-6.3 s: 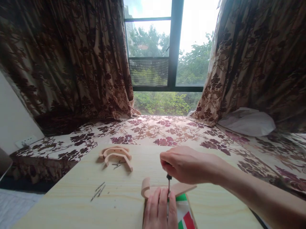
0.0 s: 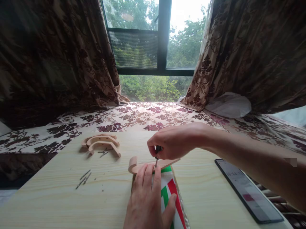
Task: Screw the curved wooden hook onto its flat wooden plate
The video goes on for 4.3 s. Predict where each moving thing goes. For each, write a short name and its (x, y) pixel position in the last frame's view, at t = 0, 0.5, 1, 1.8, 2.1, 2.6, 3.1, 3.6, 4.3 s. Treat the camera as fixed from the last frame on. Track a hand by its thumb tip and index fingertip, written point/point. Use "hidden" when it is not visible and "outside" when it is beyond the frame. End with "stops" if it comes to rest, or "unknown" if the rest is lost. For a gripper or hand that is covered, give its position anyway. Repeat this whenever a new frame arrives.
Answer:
black-handled screwdriver: (157, 151) (155, 154) (154, 151) (174, 148) (167, 153) (167, 153) (167, 153) (168, 153) (167, 159)
curved wooden hook: (153, 165) (153, 165) (154, 166) (154, 172) (154, 172) (154, 172) (154, 172) (154, 172) (154, 169)
flat plate with green, red and white print: (165, 198) (168, 199) (165, 199) (154, 188) stops
left hand: (167, 193)/(160, 168) (170, 192)/(161, 168) (168, 194)/(160, 169) (122, 202)/(125, 199) (76, 178)/(72, 178) (88, 176)/(84, 173) (90, 164)/(90, 168) (137, 161)/(143, 170) (139, 172)/(145, 175)
right hand: (162, 154)/(157, 159) (149, 153)/(151, 146) (147, 149)/(153, 145) (176, 142)/(176, 148) (170, 148)/(170, 151) unknown

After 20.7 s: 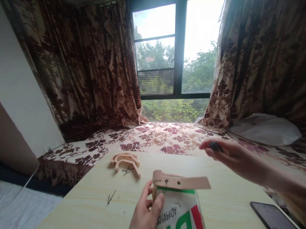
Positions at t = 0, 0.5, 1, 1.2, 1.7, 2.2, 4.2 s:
black-handled screwdriver: (214, 146) (178, 168) (175, 172) (174, 173) stops
curved wooden hook: (178, 183) (183, 192) (183, 193) (182, 193) (182, 194) stops
flat plate with green, red and white print: (176, 211) (185, 223) stops
small dark screw: (166, 181) (172, 189) (171, 190) stops
left hand: (160, 192)/(154, 182) (180, 225)/(171, 194) (182, 214)/(174, 190) (180, 218)/(173, 193) (178, 215)/(173, 192) (175, 221)/(174, 193) (175, 217)/(173, 194)
right hand: (205, 153)/(200, 153) (173, 164)/(179, 165) (171, 167)/(175, 168) (169, 170)/(173, 170) (169, 171)/(173, 172) (172, 175)/(173, 174) (173, 173)/(173, 170)

